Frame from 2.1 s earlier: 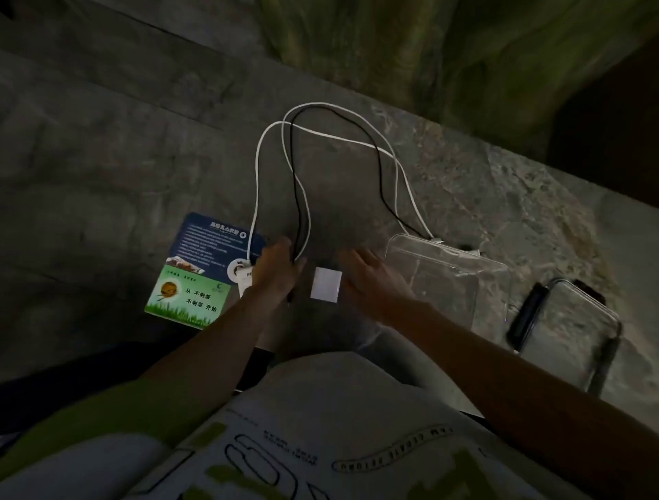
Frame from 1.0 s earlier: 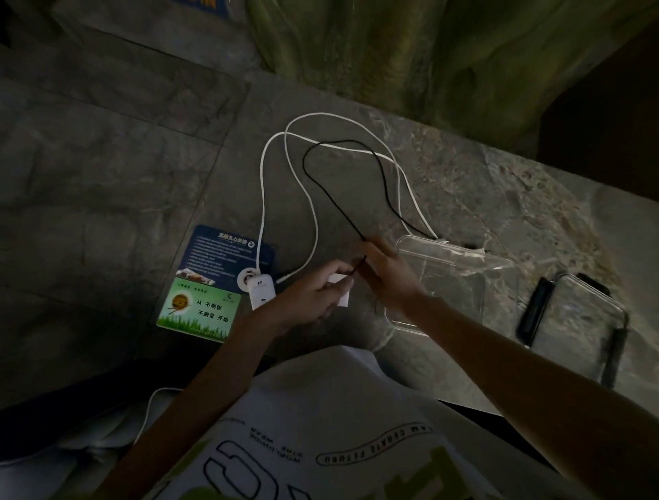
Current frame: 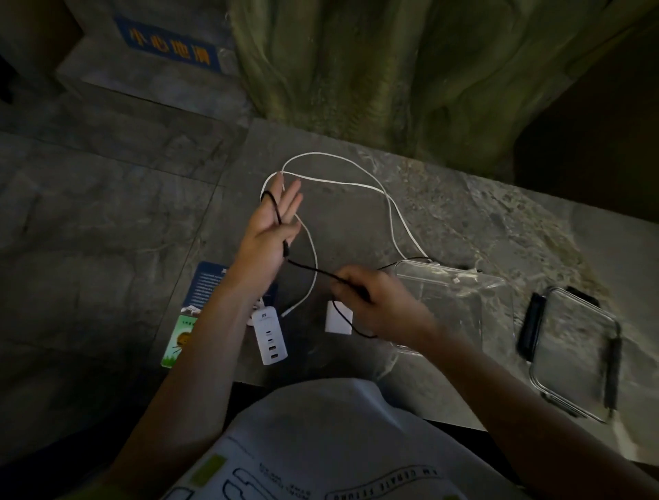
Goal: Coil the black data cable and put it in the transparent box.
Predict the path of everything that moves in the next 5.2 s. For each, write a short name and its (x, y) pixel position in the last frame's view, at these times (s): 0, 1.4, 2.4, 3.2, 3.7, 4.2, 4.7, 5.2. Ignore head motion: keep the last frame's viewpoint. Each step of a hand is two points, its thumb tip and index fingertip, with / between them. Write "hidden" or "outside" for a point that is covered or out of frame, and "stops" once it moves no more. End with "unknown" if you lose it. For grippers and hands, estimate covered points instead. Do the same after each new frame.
black data cable: (321, 272) (342, 244) (342, 213) (376, 221) (371, 229) (380, 252) (373, 227) (361, 235)
left hand: (298, 233)/(293, 183) (353, 260)/(367, 235) (360, 227)/(368, 197) (400, 228)/(425, 201) (390, 244)/(403, 225) (398, 242)/(418, 266) (391, 229)/(408, 211) (345, 214)/(357, 235)
right hand: (335, 285)/(334, 292) (373, 287)/(371, 289) (376, 276)/(376, 281) (391, 257)/(387, 259) (397, 277)/(397, 280) (421, 240)/(410, 254) (384, 280)/(382, 285) (418, 272)/(419, 265)

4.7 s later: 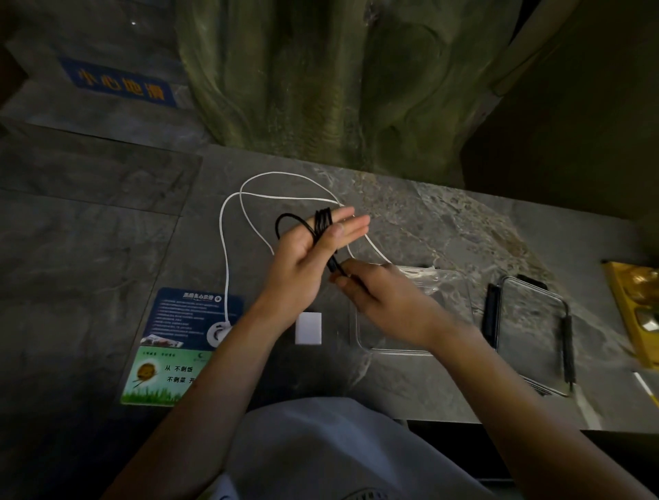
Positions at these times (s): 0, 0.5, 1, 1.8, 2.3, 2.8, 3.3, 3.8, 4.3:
black data cable: (322, 229) (312, 238) (322, 270) (361, 296) (330, 308) (311, 281) (341, 309) (312, 266) (314, 258)
left hand: (335, 226)/(351, 210) (292, 217)/(303, 234) (326, 248)/(332, 276) (377, 291)/(374, 317) (347, 287)/(321, 306) (334, 262)/(325, 281) (355, 290)/(326, 305) (311, 244)/(307, 260) (299, 235)/(305, 249)
right hand: (337, 277)/(337, 283) (366, 265)/(367, 258) (385, 232)/(378, 225) (388, 217)/(383, 214) (353, 245)/(349, 249) (326, 302)/(324, 312) (330, 261)/(320, 264) (339, 311)/(339, 331) (336, 295)/(335, 310)

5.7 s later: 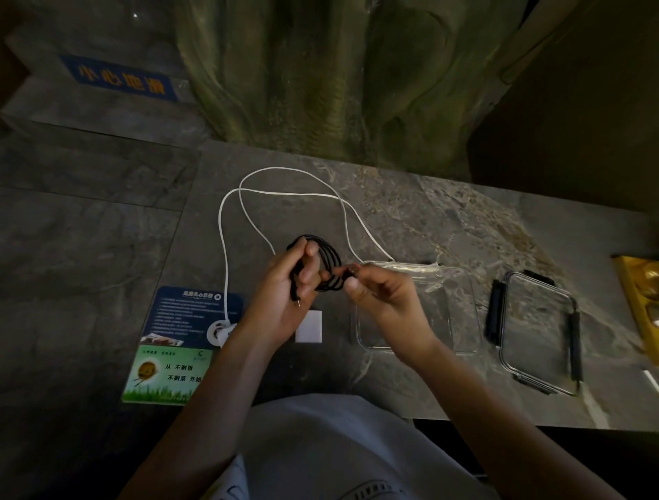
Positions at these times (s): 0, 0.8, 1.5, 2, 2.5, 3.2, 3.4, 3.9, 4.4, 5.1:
black data cable: (319, 263) (331, 275) (341, 280) (355, 274) (353, 280) (331, 265) (343, 261) (405, 280) (406, 304) (383, 297)
left hand: (308, 240)/(318, 254) (331, 248)/(326, 275) (345, 251)/(343, 283) (360, 262)/(367, 281) (347, 250)/(356, 272) (317, 232)/(315, 257) (332, 229)/(332, 252) (402, 247)/(403, 271) (394, 297)/(404, 295) (383, 298)/(367, 288)
right hand: (347, 282)/(336, 270) (344, 281)/(347, 258) (342, 283)/(345, 274) (344, 278)/(351, 272) (349, 284)/(343, 282) (378, 288)/(373, 307) (375, 300)/(364, 303) (422, 294)/(415, 283) (423, 302)/(424, 299) (398, 291)/(394, 289)

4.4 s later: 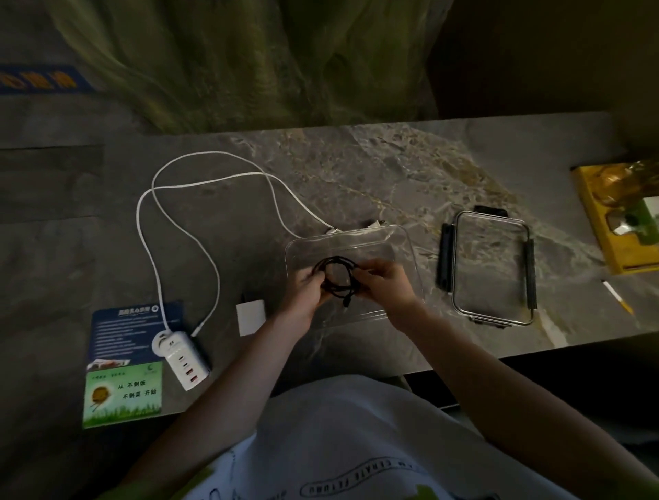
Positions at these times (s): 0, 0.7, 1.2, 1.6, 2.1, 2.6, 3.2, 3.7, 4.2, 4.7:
black data cable: (337, 278) (325, 269) (327, 267) (328, 272) (329, 275) (331, 280) (334, 279) (330, 272) stops
left hand: (323, 274)/(333, 270) (322, 273)/(307, 265) (328, 279)/(301, 256) (319, 284)/(299, 258) (322, 285)/(310, 261) (319, 298)/(316, 264) (340, 295)/(330, 265) (323, 285)/(322, 267) (319, 291)/(322, 260) (313, 291)/(320, 261)
right hand: (354, 272)/(353, 270) (339, 261)/(336, 259) (334, 267)/(327, 257) (341, 262)/(338, 255) (349, 283)/(345, 277) (339, 304)/(343, 295) (342, 304)/(342, 305) (344, 302)/(344, 298) (340, 295)/(343, 300) (354, 290)/(351, 292)

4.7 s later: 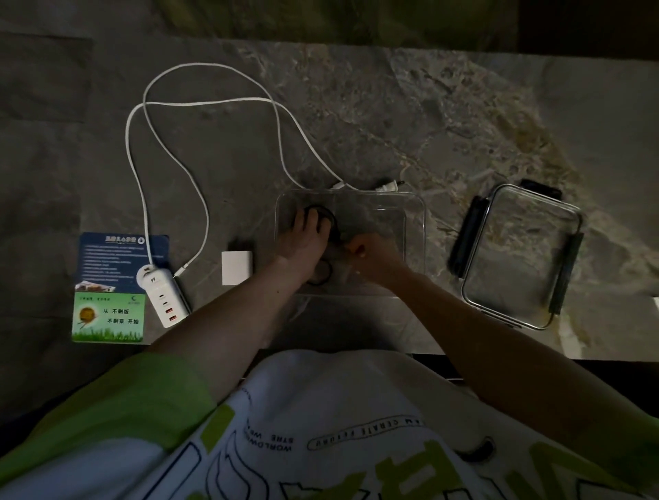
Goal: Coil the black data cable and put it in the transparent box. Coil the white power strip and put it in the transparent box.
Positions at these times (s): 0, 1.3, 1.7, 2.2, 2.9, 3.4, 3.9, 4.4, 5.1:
black data cable: (324, 237) (305, 250) stops
white power strip: (165, 298) (165, 298) (167, 294) (158, 282) (110, 249) (169, 260) (113, 231) (119, 245) (145, 263)
left hand: (307, 250)/(319, 218) (237, 238)/(221, 204) (188, 277)/(145, 248) (174, 281)/(123, 256) (104, 255)/(129, 191) (173, 266)/(192, 216) (123, 221)/(108, 187) (135, 241)/(110, 226) (153, 254)/(123, 234)
right hand: (352, 257)/(348, 258) (305, 220)/(297, 207) (255, 243)/(249, 218) (238, 249)/(228, 221) (152, 186)/(121, 129) (217, 154)/(212, 144) (235, 192)/(222, 169) (241, 239)/(238, 229) (238, 233)/(231, 219)

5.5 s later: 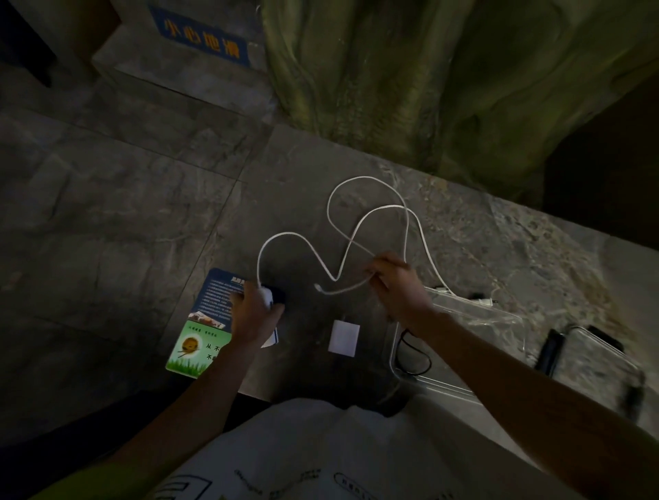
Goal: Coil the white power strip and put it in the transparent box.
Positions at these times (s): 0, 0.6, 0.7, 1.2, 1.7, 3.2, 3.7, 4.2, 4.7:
white power strip: (267, 314) (309, 340) (319, 342) (321, 339) (347, 326) (568, 297) (537, 132) (580, 201) outside
thin white charging cable: (360, 177) (369, 191) (364, 192) (415, 233) stops
left hand: (283, 309)/(263, 287) (319, 347)/(328, 312) (325, 350)/(334, 315) (331, 346)/(338, 312) (381, 318)/(387, 306) (523, 330)/(573, 306) (563, 175)/(619, 34) (561, 268)/(563, 200) outside
right hand: (371, 274)/(365, 268) (337, 256)/(335, 260) (325, 276)/(318, 273) (343, 285)/(338, 285) (443, 241)/(434, 253) (631, 226)/(625, 214) (572, 247)/(577, 269) outside (621, 179)/(634, 208)

